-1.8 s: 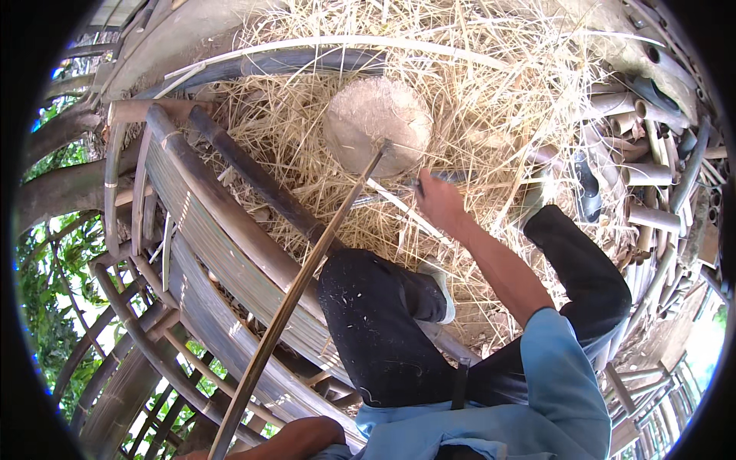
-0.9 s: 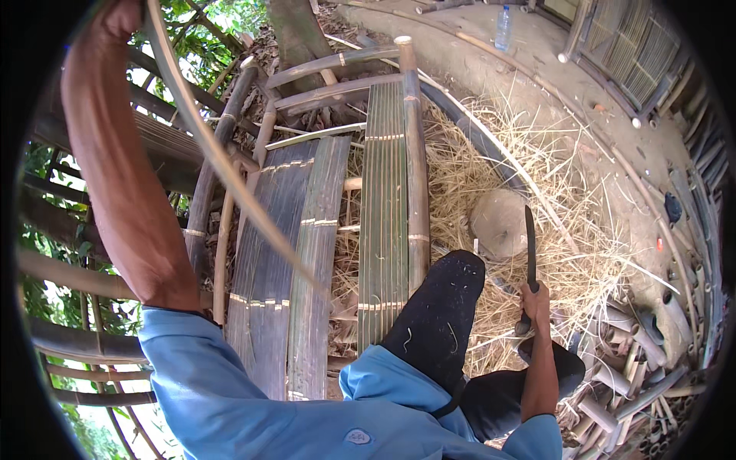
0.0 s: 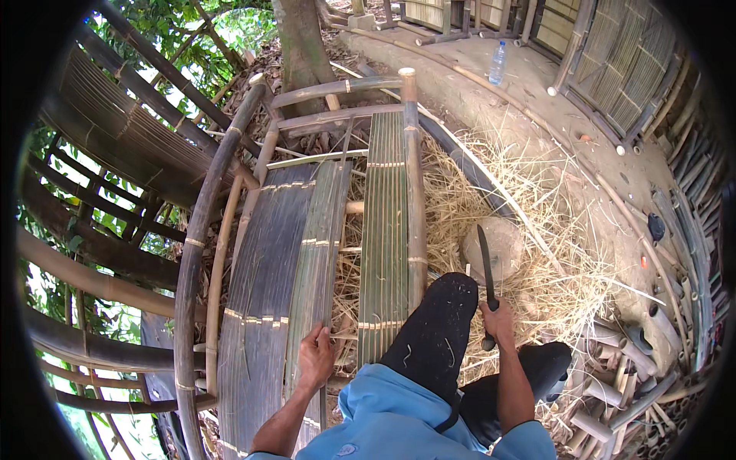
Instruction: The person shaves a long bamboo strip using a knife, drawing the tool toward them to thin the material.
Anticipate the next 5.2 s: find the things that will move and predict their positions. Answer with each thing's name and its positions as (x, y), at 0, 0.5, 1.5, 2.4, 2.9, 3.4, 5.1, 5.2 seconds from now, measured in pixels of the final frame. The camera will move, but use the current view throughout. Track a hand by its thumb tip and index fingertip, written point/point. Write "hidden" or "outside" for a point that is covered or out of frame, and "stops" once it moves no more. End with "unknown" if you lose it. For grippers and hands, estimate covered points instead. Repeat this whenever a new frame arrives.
long thin bamboo strip: (329, 264) (435, 222) (440, 264) (349, 253) (344, 257) (345, 252) (367, 386) (366, 384)
long knife with black grip: (489, 281) (505, 249) (582, 255) (536, 275) (513, 259) (439, 218) (373, 359) (371, 358)
left hand: (324, 331)/(322, 325) (349, 361)/(354, 376) (333, 389)/(332, 395) (342, 316)/(346, 327) (339, 308)/(343, 311) (346, 281)/(348, 277) outside outside
right hand: (481, 303)/(488, 307) (516, 278)/(524, 272) (573, 271)/(577, 279) (532, 293)/(536, 298) (506, 269)/(515, 265) (448, 246)/(456, 241) (376, 345)/(365, 350) (374, 343)/(364, 349)

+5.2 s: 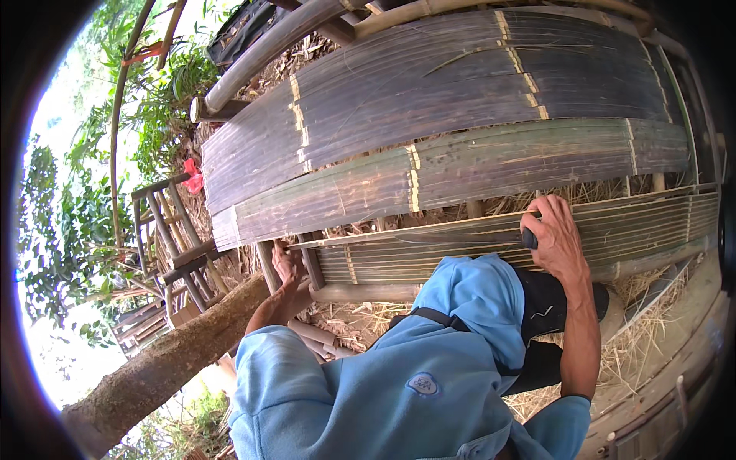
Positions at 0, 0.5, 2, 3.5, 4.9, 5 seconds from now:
long thin bamboo strip: (471, 220) (470, 215) (481, 243) (495, 236) (607, 195) (609, 195)
long knife with black grip: (520, 238) (517, 235) (494, 261) (512, 249) (675, 235) (681, 226)
left hand: (296, 250)/(288, 243) (303, 243)/(302, 238) (285, 275)/(299, 279) (374, 247)/(360, 237) (580, 216)/(576, 187) (580, 214)/(572, 198)
right hand: (538, 237)/(532, 229) (536, 233)/(532, 226) (536, 262)/(533, 256) (565, 257)/(561, 247) (657, 242)/(663, 238) (666, 228)/(673, 229)

